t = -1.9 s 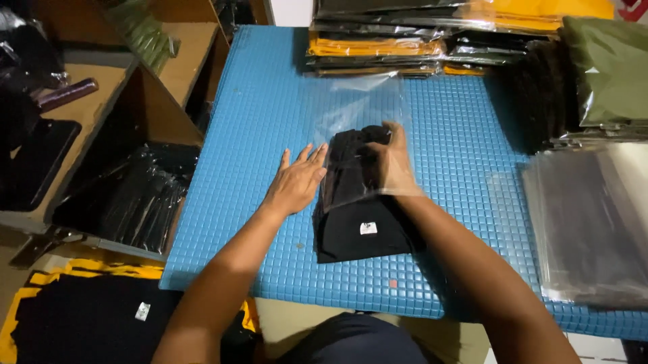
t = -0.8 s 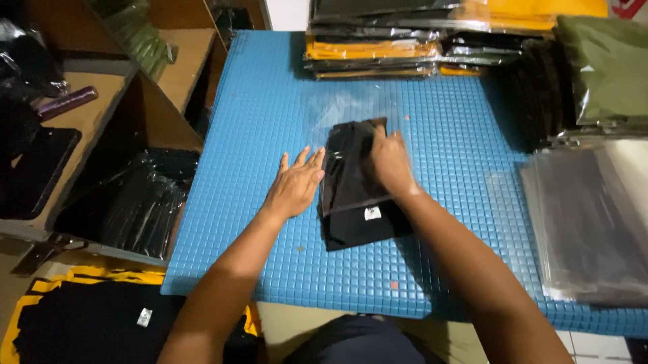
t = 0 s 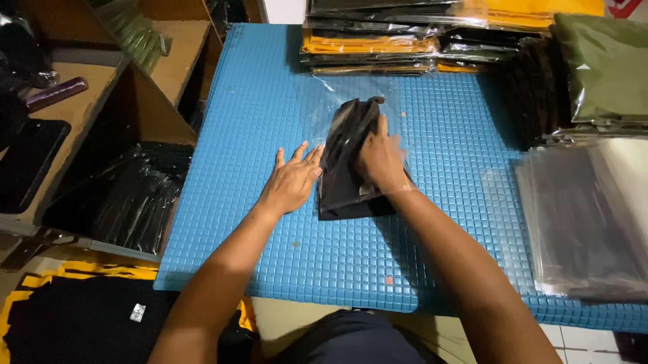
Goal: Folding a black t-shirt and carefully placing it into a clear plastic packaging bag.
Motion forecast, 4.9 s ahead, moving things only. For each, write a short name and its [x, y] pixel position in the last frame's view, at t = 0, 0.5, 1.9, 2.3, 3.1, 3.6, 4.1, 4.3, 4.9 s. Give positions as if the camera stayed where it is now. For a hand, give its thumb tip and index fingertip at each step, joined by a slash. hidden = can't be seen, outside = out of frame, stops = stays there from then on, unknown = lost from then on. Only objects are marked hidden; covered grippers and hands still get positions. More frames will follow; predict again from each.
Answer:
folded black t-shirt: [358, 162] [360, 159] [357, 151] [355, 151] [352, 134] [352, 138] [372, 162] [369, 160] [364, 144]
clear plastic bag: [357, 140] [355, 139] [356, 143] [354, 143] [352, 138] [352, 140] [372, 162] [369, 161] [365, 151]
left hand: [319, 169]/[322, 150] [316, 167]/[319, 148] [313, 166]/[305, 146] [313, 166]/[304, 148] [314, 165]/[304, 148] [316, 170]/[312, 150] [324, 184]/[320, 157] [323, 184]/[322, 158] [321, 178]/[323, 155]
right hand: [370, 139]/[369, 129] [351, 123]/[352, 110] [336, 178]/[341, 139] [356, 210]/[338, 159] [342, 186]/[338, 160] [356, 182]/[345, 153] [368, 200]/[361, 179] [360, 215]/[351, 169] [373, 169]/[364, 152]

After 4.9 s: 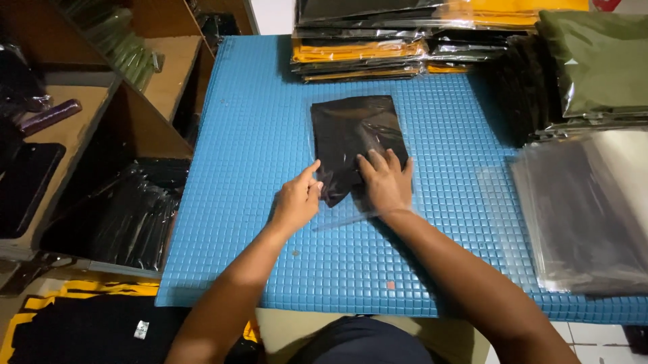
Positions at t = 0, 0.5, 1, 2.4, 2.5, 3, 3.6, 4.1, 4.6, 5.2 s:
folded black t-shirt: [359, 148] [357, 150] [362, 153] [362, 154] [362, 155] [361, 148] [362, 145] [359, 141] stops
left hand: [318, 184]/[319, 161] [315, 182]/[319, 162] [316, 181]/[321, 164] [313, 180]/[317, 164] [313, 180]/[315, 162] [316, 178]/[318, 167] [358, 232]/[331, 173] [330, 219]/[337, 193] [328, 218]/[334, 192] [325, 215]/[331, 196]
right hand: [370, 172]/[360, 156] [363, 177]/[349, 160] [352, 194]/[348, 158] [342, 188]/[354, 159] [339, 179]/[357, 157] [329, 151]/[336, 128] [329, 170]/[336, 142] [325, 166]/[331, 137] [323, 154]/[330, 128] [335, 209]/[343, 169]

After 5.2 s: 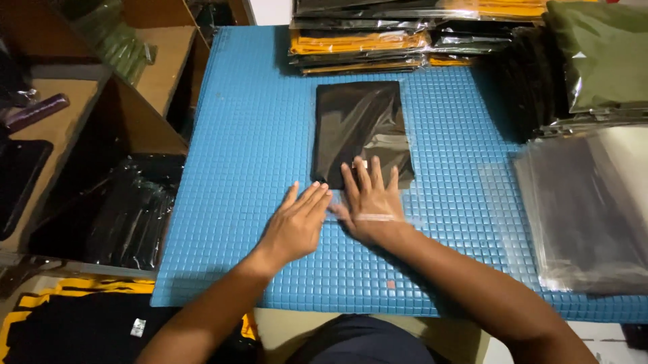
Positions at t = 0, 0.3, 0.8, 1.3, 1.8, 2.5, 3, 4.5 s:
left hand: [325, 214]/[331, 195] [322, 194]/[317, 195] [350, 126]/[333, 101] [337, 113]/[324, 109] [353, 113]/[333, 87] [355, 146]/[342, 119] [327, 164]/[310, 141] [307, 184]/[299, 187]
right hand: [335, 207]/[344, 167] [350, 260]/[389, 271] [352, 141]/[364, 103] [377, 123]/[384, 103] [365, 121]/[375, 88] [359, 160]/[363, 118] [396, 157]/[410, 128] [346, 198]/[344, 152]

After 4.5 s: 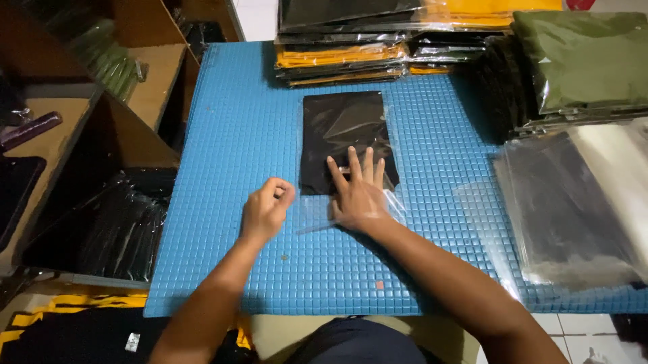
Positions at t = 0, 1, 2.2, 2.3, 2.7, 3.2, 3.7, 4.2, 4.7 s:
left hand: [294, 190]/[288, 193] [297, 193]/[297, 199] [289, 171]/[287, 176] [304, 152]/[300, 144] [339, 108]/[336, 89] [343, 119]/[329, 94] [336, 136]/[329, 112] [335, 180]/[327, 138] [322, 206]/[315, 151]
right hand: [334, 202]/[330, 158] [327, 189]/[325, 166] [377, 238]/[384, 245] [375, 187]/[380, 189] [340, 108]/[339, 92] [347, 128]/[355, 93] [356, 142]/[358, 103] [368, 190]/[356, 135] [389, 208]/[378, 144]

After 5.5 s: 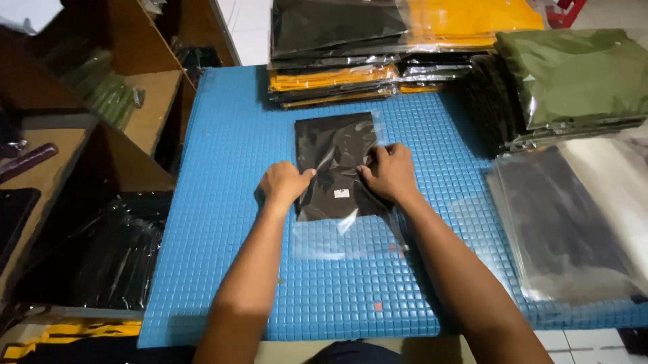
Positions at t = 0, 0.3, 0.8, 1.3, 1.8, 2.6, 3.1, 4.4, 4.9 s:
folded black t-shirt: [339, 166] [334, 169] [327, 172] [334, 181] stops
clear plastic bag: [342, 182] [338, 185] [329, 189] [339, 199] [337, 203] [337, 207] [337, 204] stops
left hand: [311, 172]/[294, 181] [309, 164]/[305, 156] [388, 147]/[383, 123] [348, 171]/[336, 149] [322, 152]/[322, 128] [321, 195]/[310, 164] [323, 229]/[314, 189] [287, 261]/[286, 263] [291, 265]/[283, 265]
right hand: [362, 170]/[375, 151] [349, 175]/[362, 154] [364, 158]/[355, 162] [369, 180]/[370, 178] [323, 155]/[321, 128] [343, 187]/[353, 151] [359, 241]/[358, 180] [392, 270]/[391, 255] [390, 265]/[395, 258]

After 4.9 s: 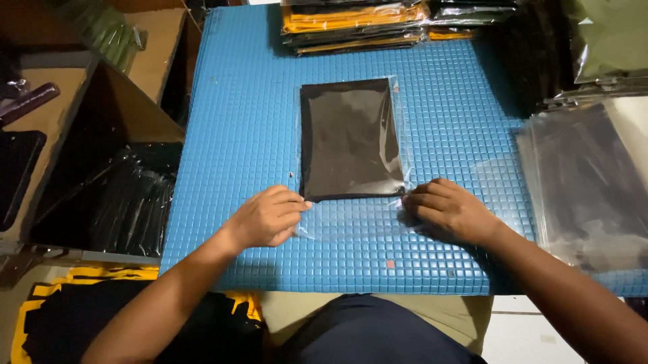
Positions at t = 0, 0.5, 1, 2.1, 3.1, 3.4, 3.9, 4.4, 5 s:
clear plastic bag: [352, 155] [353, 153] [351, 153] [350, 141] stops
left hand: [303, 220]/[295, 220] [307, 219]/[303, 216] [309, 220]/[317, 209] [301, 191]/[302, 200] [301, 191]/[303, 200] [300, 184]/[299, 200] [301, 180]/[295, 198] [300, 181]/[287, 182] [385, 219]/[376, 173]
right hand: [406, 223]/[411, 217] [406, 222]/[410, 216] [397, 224]/[399, 214] [406, 185]/[404, 187] [410, 180]/[412, 187] [412, 172]/[411, 185] [408, 168]/[417, 182] stops

